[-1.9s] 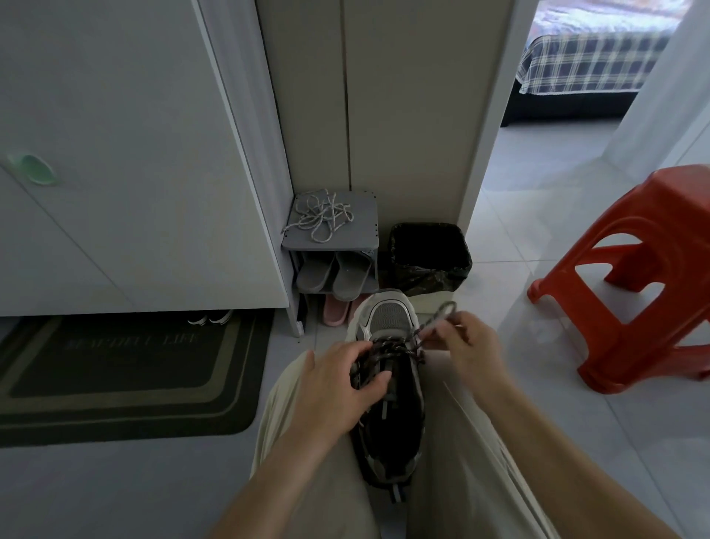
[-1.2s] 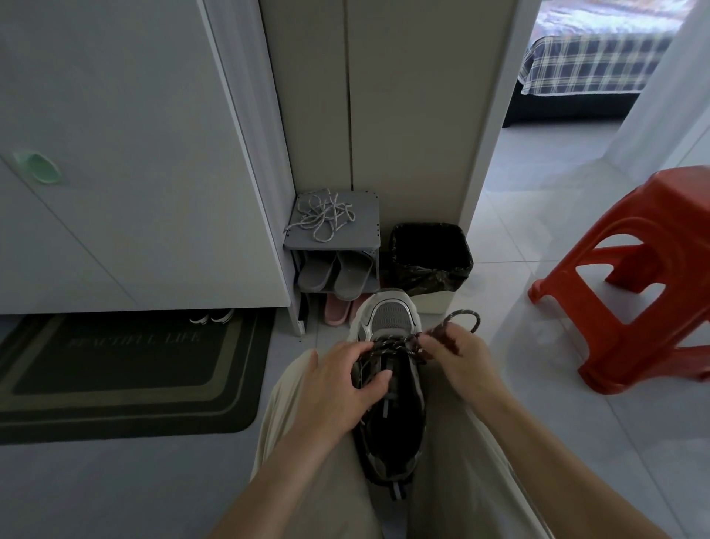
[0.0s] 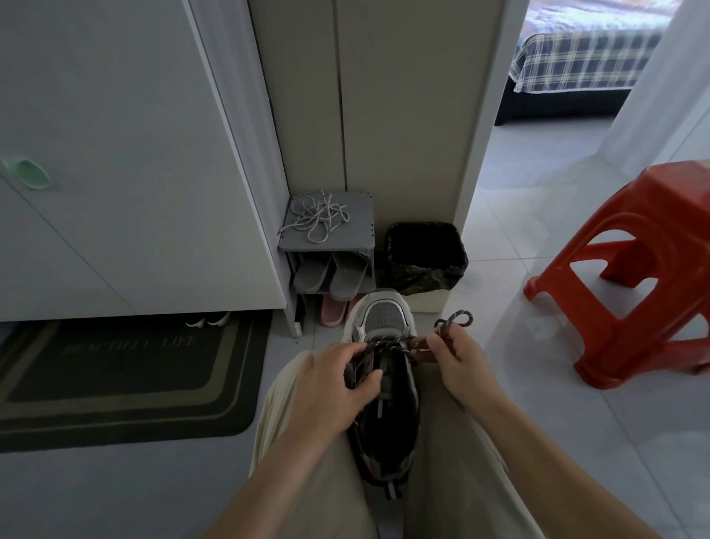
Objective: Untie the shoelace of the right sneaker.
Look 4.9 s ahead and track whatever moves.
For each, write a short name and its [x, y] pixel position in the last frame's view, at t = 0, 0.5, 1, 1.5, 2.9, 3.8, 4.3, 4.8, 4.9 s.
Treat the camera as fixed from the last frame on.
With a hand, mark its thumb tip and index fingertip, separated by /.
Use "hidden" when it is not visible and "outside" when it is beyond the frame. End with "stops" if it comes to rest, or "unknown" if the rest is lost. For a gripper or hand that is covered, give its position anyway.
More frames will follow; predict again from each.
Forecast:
dark speckled shoelace: [435, 333] [437, 335] [436, 332] [435, 336] [386, 341] [377, 339] [371, 329] [360, 326] [357, 325]
left hand: [383, 370]/[370, 341] [386, 369]/[374, 338] [392, 362]/[398, 330] [398, 361]/[395, 350] [375, 321]/[376, 327] [366, 335]/[360, 341] [358, 329]/[352, 334] [368, 348]/[366, 349] [364, 347]/[365, 349]
right hand: [429, 336]/[427, 343] [443, 325]/[443, 336] [429, 328]/[430, 336] [404, 351]/[408, 348] [399, 349]/[402, 346] [403, 349]/[401, 341] [404, 348]/[402, 339] [400, 349]/[397, 346] [399, 348]/[396, 345]

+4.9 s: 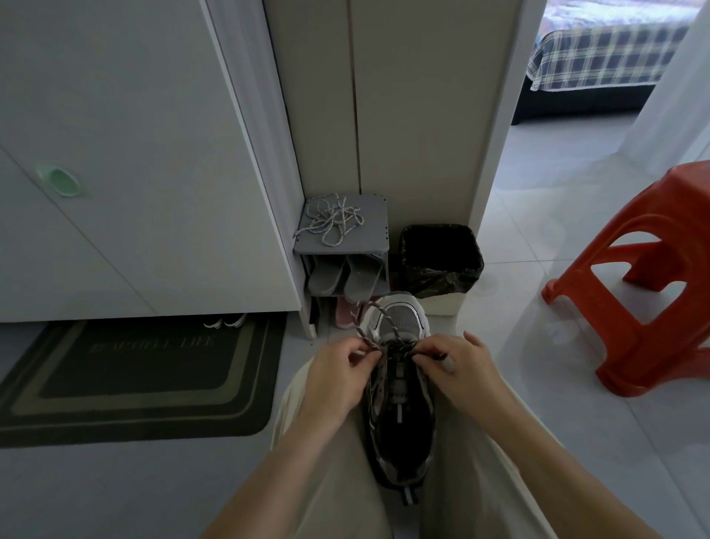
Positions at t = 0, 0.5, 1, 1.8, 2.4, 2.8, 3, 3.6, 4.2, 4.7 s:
dark speckled shoelace: [372, 328] [370, 328] [368, 324] [354, 321] [363, 329] [364, 331] [362, 334] [356, 331] [390, 339] [399, 346]
left hand: [379, 350]/[380, 352] [382, 349]/[379, 354] [378, 348]/[374, 353] [344, 326]/[350, 330] [373, 341]/[371, 348] [372, 335]/[369, 344] [374, 343]/[370, 349] [366, 339]/[364, 344] [372, 326]/[372, 324] [395, 349]/[389, 346]
right hand: [414, 352]/[410, 348] [414, 352]/[410, 350] [418, 354]/[414, 350] [409, 349]/[406, 343] [402, 352]/[400, 348] [390, 352]/[399, 353] [391, 352]/[395, 350] [390, 350]/[390, 349] [423, 341]/[417, 336] [411, 342]/[415, 343]

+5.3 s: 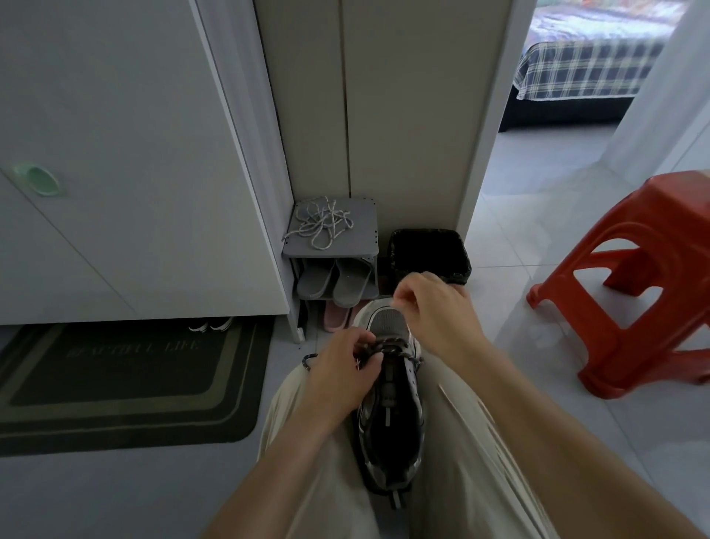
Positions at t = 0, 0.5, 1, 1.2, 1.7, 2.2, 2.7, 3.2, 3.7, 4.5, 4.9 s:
dark speckled shoelace: [389, 345] [388, 343] [389, 335] [391, 320] [388, 317] [395, 304] [396, 298] [415, 294] [432, 303] [451, 308] [449, 309]
right hand: [395, 294]/[399, 297] [406, 323]/[407, 327] [404, 339]/[408, 339] [405, 298]/[407, 303] [410, 325]/[413, 329] [409, 345]/[415, 352] [408, 344]/[412, 344] [425, 319]/[426, 320] [426, 327]/[429, 333] [436, 320]/[436, 330] [443, 313]/[439, 323]

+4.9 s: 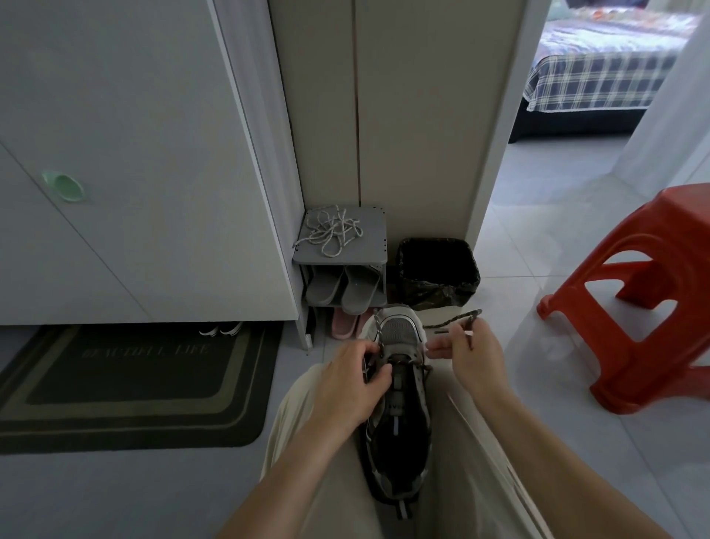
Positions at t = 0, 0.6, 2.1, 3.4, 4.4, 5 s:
dark speckled shoelace: [457, 319] [360, 341] [367, 346] [351, 336] [364, 345] [348, 338]
left hand: [389, 361]/[379, 344] [340, 304]/[342, 307] [356, 332]/[357, 337] [329, 314]/[332, 319] [353, 337]/[356, 342] [324, 320]/[335, 323]
right hand: [451, 323]/[447, 333] [418, 366]/[424, 369] [401, 364]/[403, 361] [396, 367]/[397, 355] [396, 364]/[393, 356] [387, 354]/[388, 354]

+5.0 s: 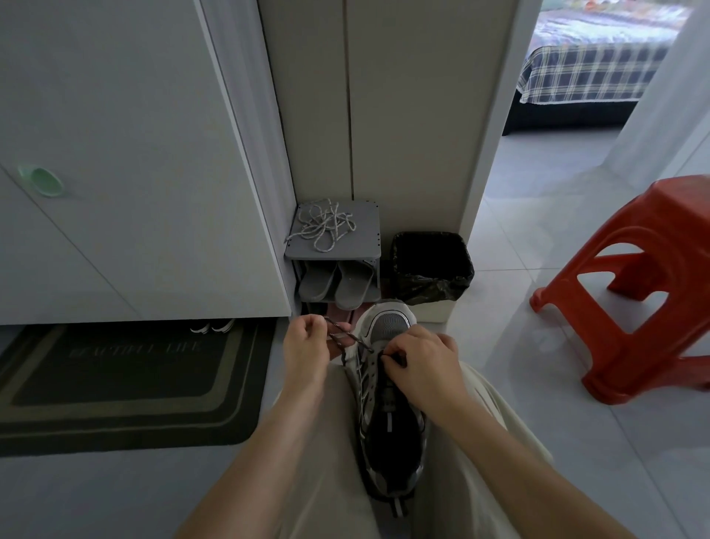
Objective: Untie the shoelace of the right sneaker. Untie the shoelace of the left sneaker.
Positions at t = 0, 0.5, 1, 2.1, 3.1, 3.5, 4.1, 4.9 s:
grey and white sneaker: [389, 400] [391, 399] [391, 401] [379, 390] [379, 390] [379, 390] [379, 390] [386, 419]
dark speckled shoelace: [342, 336] [340, 330] [322, 326] [403, 248] [423, 178] [416, 225] hidden hidden
left hand: [317, 317]/[329, 320] [315, 316]/[327, 317] [290, 290]/[301, 289] [338, 184]/[340, 187] [414, 185]/[409, 186] [386, 217]/[380, 220] [343, 229]/[341, 232] [375, 381]/[359, 334]
right hand: [382, 351]/[383, 350] [383, 347]/[384, 353] [383, 352]/[385, 358] [448, 239]/[448, 244] [438, 184]/[438, 189] [446, 222]/[454, 212] [404, 256]/[404, 248] [397, 394]/[415, 334]

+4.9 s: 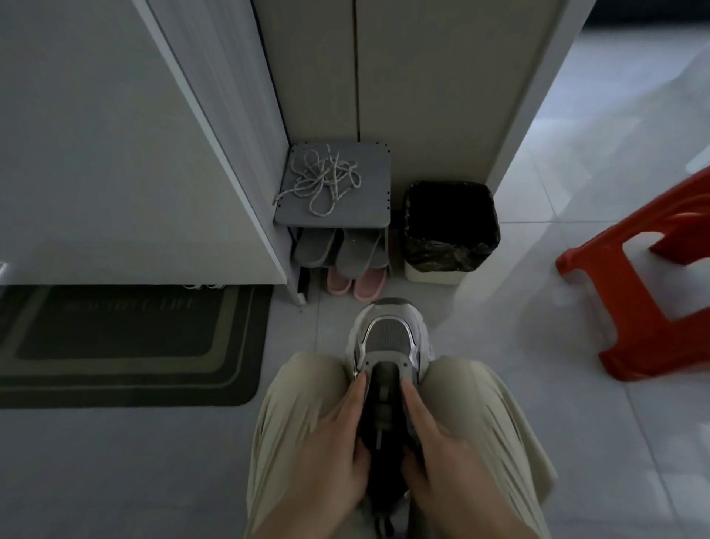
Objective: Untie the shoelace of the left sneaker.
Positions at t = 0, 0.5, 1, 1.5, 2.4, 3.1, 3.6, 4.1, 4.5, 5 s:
grey and white sneaker: [386, 406] [366, 373] [357, 388] [358, 385] hidden hidden hidden hidden hidden hidden
grey and white sneaker: [413, 354] [413, 354] [412, 368] [407, 363] [392, 399] [395, 425] [387, 426] [390, 418] [390, 424] [388, 425]
dark speckled shoelace: [417, 348] [417, 348] [415, 358] [409, 348] [395, 378] [396, 404] [388, 403] [389, 404] [399, 396] [404, 402]
left hand: [374, 428]/[357, 362] [354, 354]/[353, 323] [350, 369]/[354, 345] [378, 349]/[367, 335] [392, 422]/[377, 356] [387, 449]/[384, 390] [380, 441]/[378, 385] [387, 440]/[364, 374] [413, 438]/[394, 378] [397, 393]/[403, 386]
right hand: [399, 451]/[426, 369] [389, 355]/[391, 345] [417, 378]/[431, 366] [423, 361]/[426, 362] [423, 417]/[412, 372] [423, 451]/[419, 455] [409, 446]/[407, 429] [414, 431]/[414, 437] [423, 391]/[431, 396] [425, 412]/[422, 423]

